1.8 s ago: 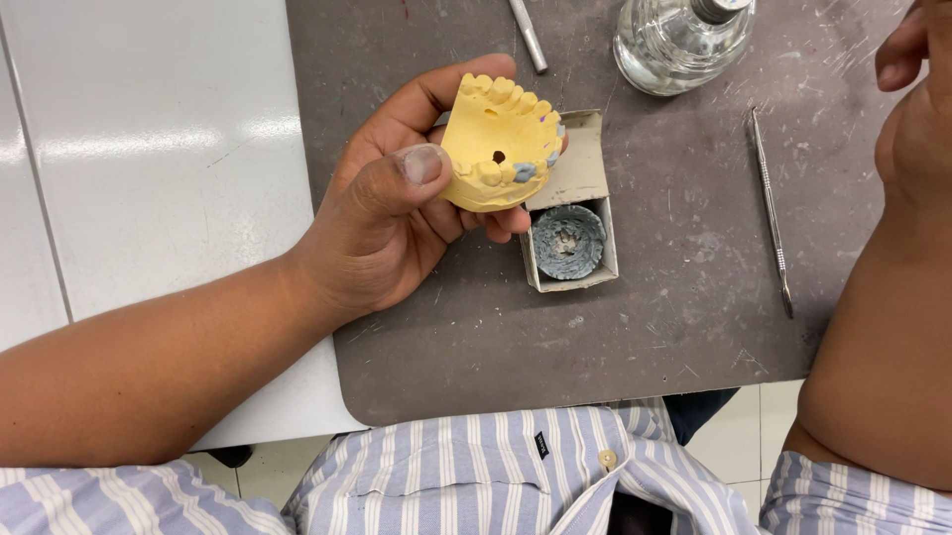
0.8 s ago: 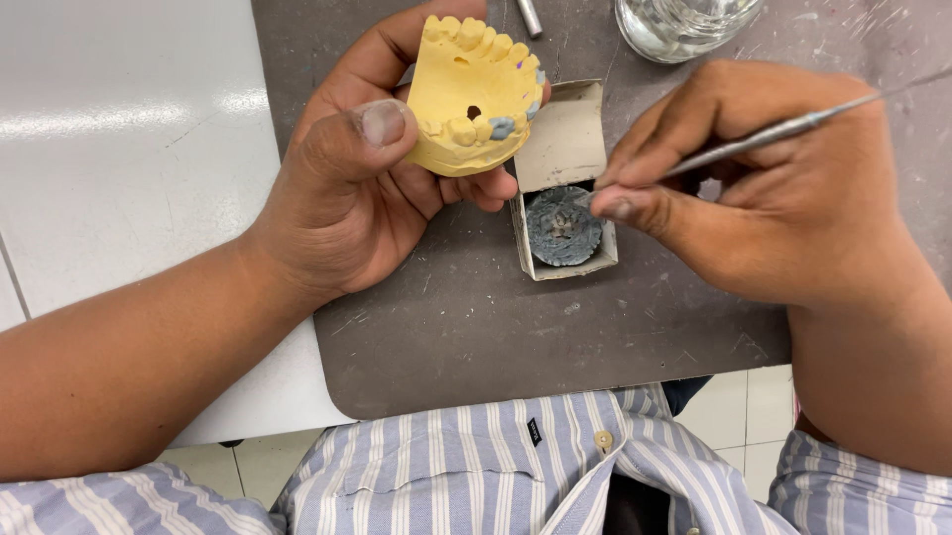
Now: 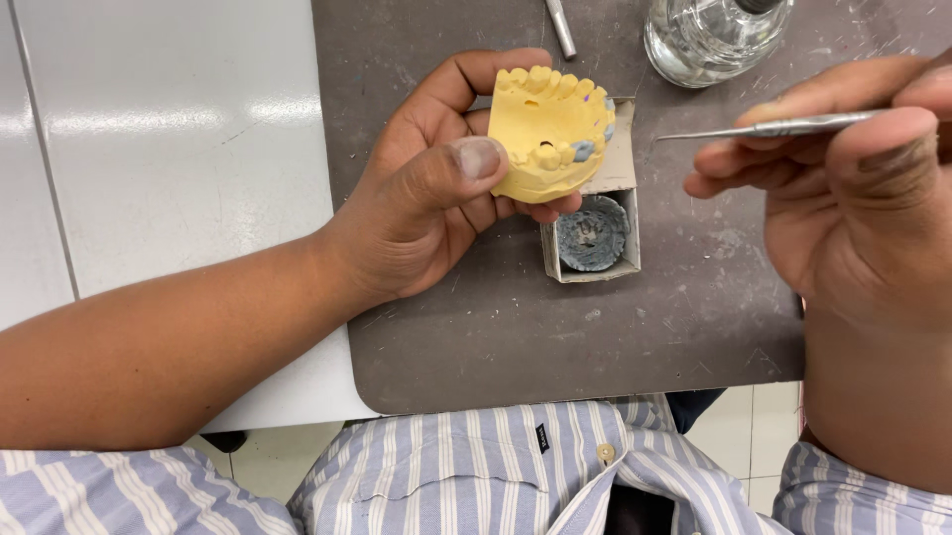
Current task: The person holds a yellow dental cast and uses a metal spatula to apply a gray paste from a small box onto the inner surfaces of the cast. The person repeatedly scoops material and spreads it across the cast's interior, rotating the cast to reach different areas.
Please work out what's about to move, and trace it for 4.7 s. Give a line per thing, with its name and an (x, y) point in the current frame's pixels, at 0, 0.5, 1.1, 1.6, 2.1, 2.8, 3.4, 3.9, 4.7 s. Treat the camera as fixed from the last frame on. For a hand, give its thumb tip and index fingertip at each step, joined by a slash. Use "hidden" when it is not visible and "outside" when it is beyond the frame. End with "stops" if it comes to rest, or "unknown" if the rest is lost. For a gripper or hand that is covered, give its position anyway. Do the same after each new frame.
yellow dental cast: (549, 134) (558, 174) (557, 187) stops
double-ended metal wax spatula with a hooked tip: (818, 125) (765, 186) (747, 205) (748, 212) (758, 213) (782, 202) (768, 215) (776, 213) (785, 216)
left hand: (498, 155)/(536, 73) (495, 214)/(556, 102) (507, 225)/(560, 112) (507, 228)/(561, 112) (510, 230)/(567, 114) (509, 230)/(565, 113) (511, 230)/(564, 109) (510, 230)/(564, 112) (511, 227)/(568, 105)
right hand: (865, 134)/(795, 127) (826, 181)/(807, 145) (798, 212)/(785, 197) (801, 215)/(792, 205) (813, 215)/(818, 215) (833, 210)/(837, 184) (810, 219)/(842, 177) (822, 213)/(844, 177) (823, 221)/(847, 198)

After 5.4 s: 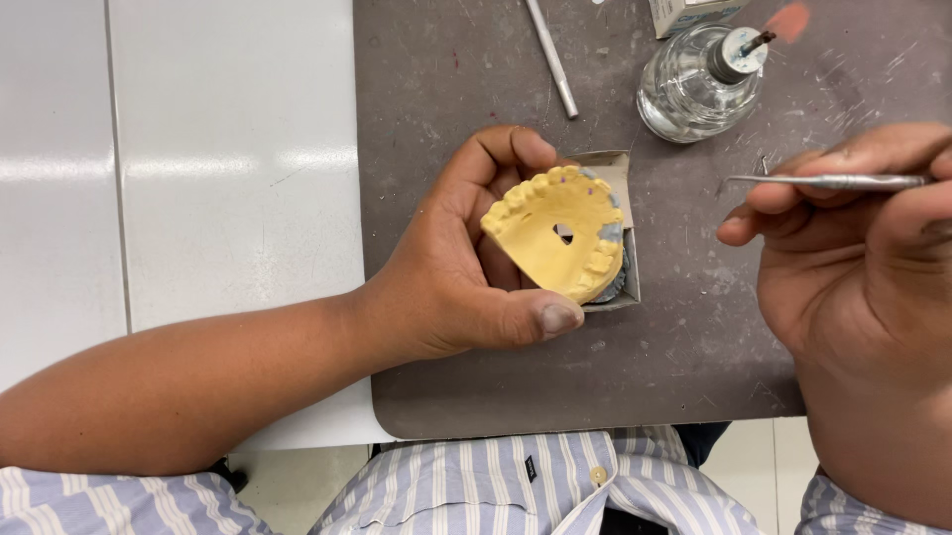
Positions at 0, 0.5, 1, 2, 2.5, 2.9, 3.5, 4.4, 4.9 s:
yellow dental cast: (558, 233) (563, 293) (539, 292) (487, 170) (510, 183) (516, 172) (515, 171) (517, 158) (521, 174)
double-ended metal wax spatula with a hooked tip: (863, 183) (831, 216) (692, 312) (797, 286) (741, 256) (738, 218) (918, 156) outside (918, 76)
left hand: (567, 313)/(555, 165) (594, 368)/(567, 244) (577, 348)/(516, 256) (514, 203)/(508, 107) (534, 206)/(531, 119) (539, 196)/(538, 107) (541, 203)/(540, 103) (467, 125)/(540, 107) (487, 165)/(552, 118)
right hand: (932, 207)/(843, 213) (898, 241)/(827, 217) (603, 352)/(627, 289) (746, 276)/(745, 232) (644, 271)/(646, 261) (632, 264)/(639, 248) (896, 180)/(886, 150) (943, 56)/(934, 48) (939, 89)/(917, 92)

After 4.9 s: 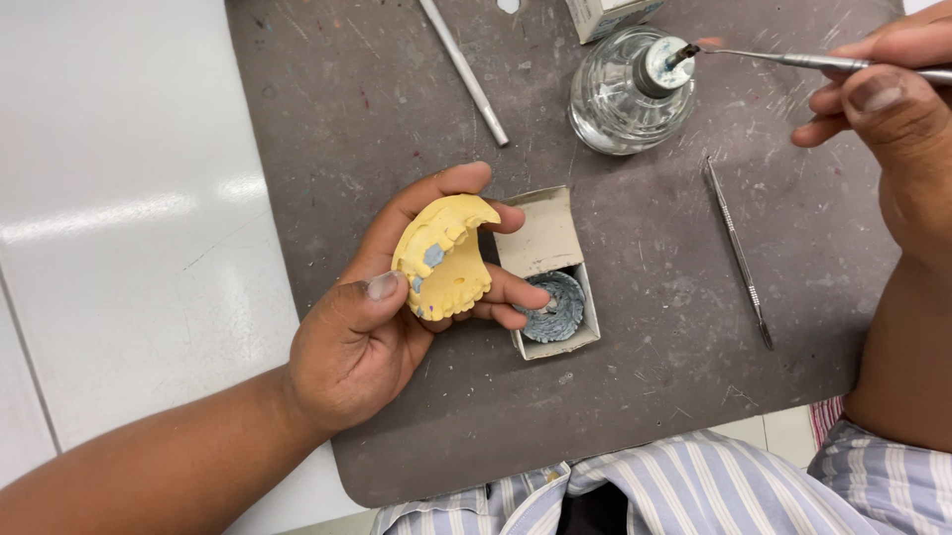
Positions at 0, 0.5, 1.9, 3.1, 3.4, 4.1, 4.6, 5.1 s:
yellow dental cast: (443, 256) (479, 302) (483, 339) stops
double-ended metal wax spatula with a hooked tip: (855, 67) hidden (692, 437) (654, 443) (646, 451) (648, 458) (638, 454) (631, 462)
left hand: (397, 268)/(472, 175) (493, 364)/(497, 223) (561, 405)/(486, 297) (563, 401)/(474, 306) (563, 401)/(473, 303) (564, 406)/(478, 308) (563, 404)/(477, 301) (559, 403)/(477, 300)

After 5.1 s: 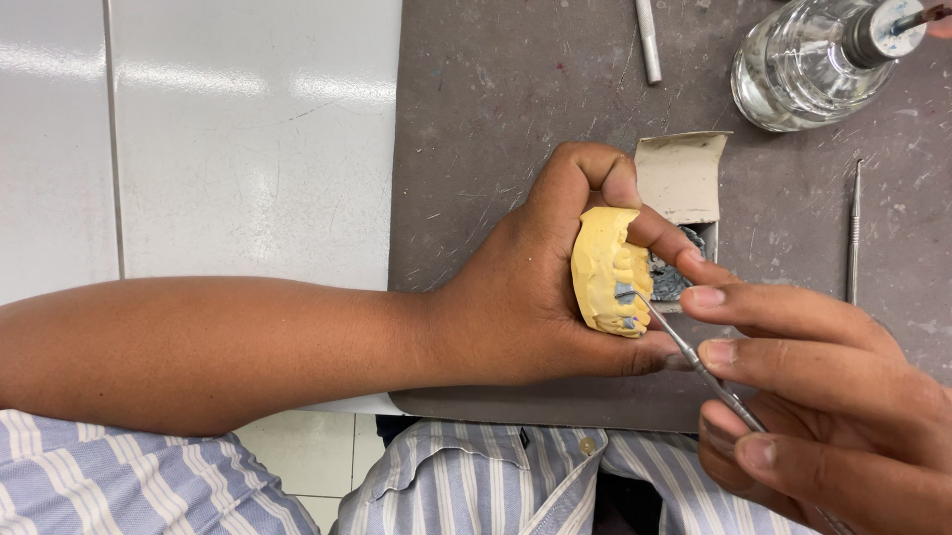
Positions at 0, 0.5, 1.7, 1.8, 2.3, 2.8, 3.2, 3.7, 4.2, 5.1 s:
yellow dental cast: (613, 272) (611, 263) (569, 185) (574, 181) (576, 206) (613, 264) (600, 286) (608, 279) (608, 286) (610, 289)
double-ended metal wax spatula with a hooked tip: (756, 427) (805, 410) outside outside outside outside (828, 359) (787, 415) (794, 423) (785, 419)
left hand: (671, 353)/(620, 221) (672, 354)/(619, 208) (626, 236)/(609, 129) (622, 223)/(619, 122) (620, 260)/(646, 143) (649, 298)/(687, 243) (642, 322)/(676, 274) (651, 317)/(680, 266) (655, 326)/(679, 273) (653, 329)/(666, 286)
right hand: (688, 430)/(725, 431) (769, 411)/(818, 391) (916, 234)/outside outside outside outside (771, 350)/(819, 330) (723, 399)/(733, 377) (716, 383)/(784, 386) (713, 388)/(799, 393)

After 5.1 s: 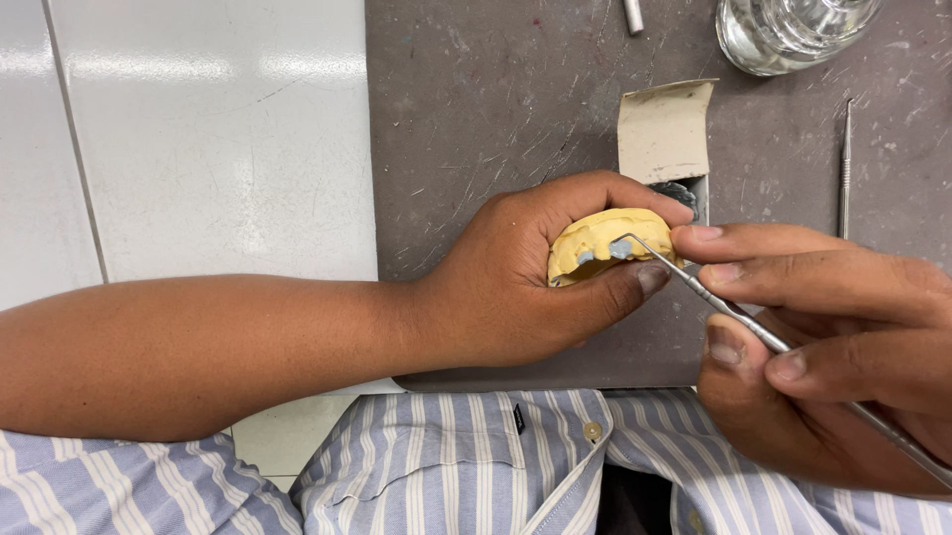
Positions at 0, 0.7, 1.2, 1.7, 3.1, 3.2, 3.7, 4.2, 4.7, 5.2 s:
yellow dental cast: (610, 242) (615, 243) (599, 215) (592, 204) (586, 145) (586, 149) (591, 151) (595, 159) (595, 157) (584, 178)
double-ended metal wax spatula with a hooked tip: (788, 354) (804, 349) (866, 200) (851, 189) (791, 242) (797, 247) (871, 166) (862, 179) (851, 174) outside
small open cardboard box of gray wax: (665, 174) (665, 174) (665, 174) (665, 174) (653, 129) (650, 128) (649, 139) (648, 138) (648, 137) (637, 123)
left hand: (655, 278)/(666, 235) (659, 276)/(674, 234) (634, 252)/(666, 204) (621, 234)/(656, 186) (617, 176)/(641, 87) (622, 189)/(640, 91) (620, 203)/(637, 109) (643, 243)/(653, 112) (639, 236)/(642, 113) (638, 251)/(644, 132)
right hand: (717, 331)/(802, 327) (745, 320)/(815, 314) (748, 205)/(773, 220) (705, 214)/(734, 221) (662, 216)/(720, 211) (670, 228)/(727, 212) (757, 175)/(821, 159) (739, 162)/(800, 158) (697, 150)/(742, 172) outside

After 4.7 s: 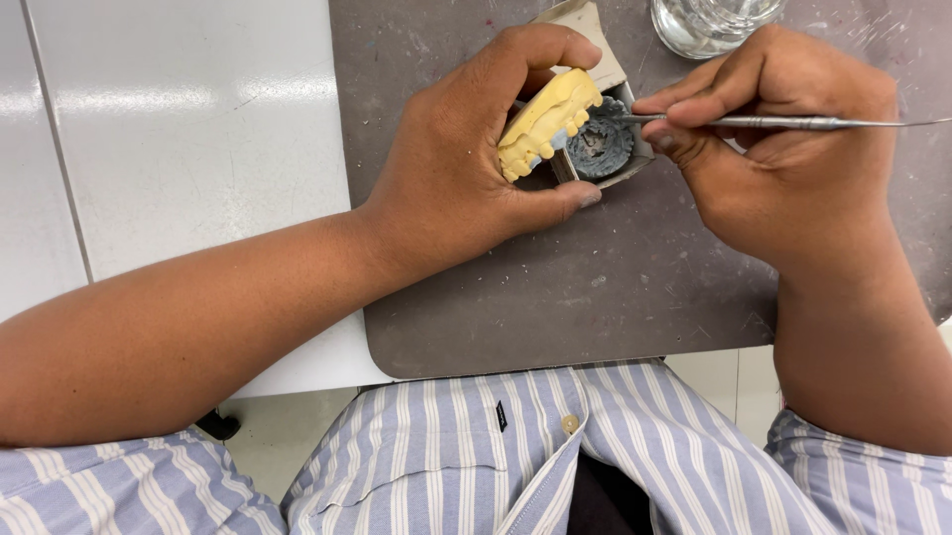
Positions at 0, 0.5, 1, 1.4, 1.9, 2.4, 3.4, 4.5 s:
yellow dental cast: (547, 123) (540, 143) (523, 149) (547, 207) (554, 188) (560, 202) (563, 213) (550, 200)
double-ended metal wax spatula with a hooked tip: (773, 122) outside outside (921, 112) (770, 236) (745, 264) (744, 272) hidden
left hand: (597, 198)/(581, 74) (597, 212)/(585, 92) (592, 227)/(576, 98) (596, 290)/(598, 168) (603, 252)/(606, 151) (603, 272)/(601, 162) (602, 286)/(604, 171) (601, 270)/(599, 161)
right hand: (642, 116)/(682, 130) (892, 55)/(929, 55) (893, 60)/(928, 53) (865, 51)/(909, 32) (717, 220)/(775, 201) (687, 258)/(722, 244) (688, 269)/(730, 245) (867, 85)/(903, 50)

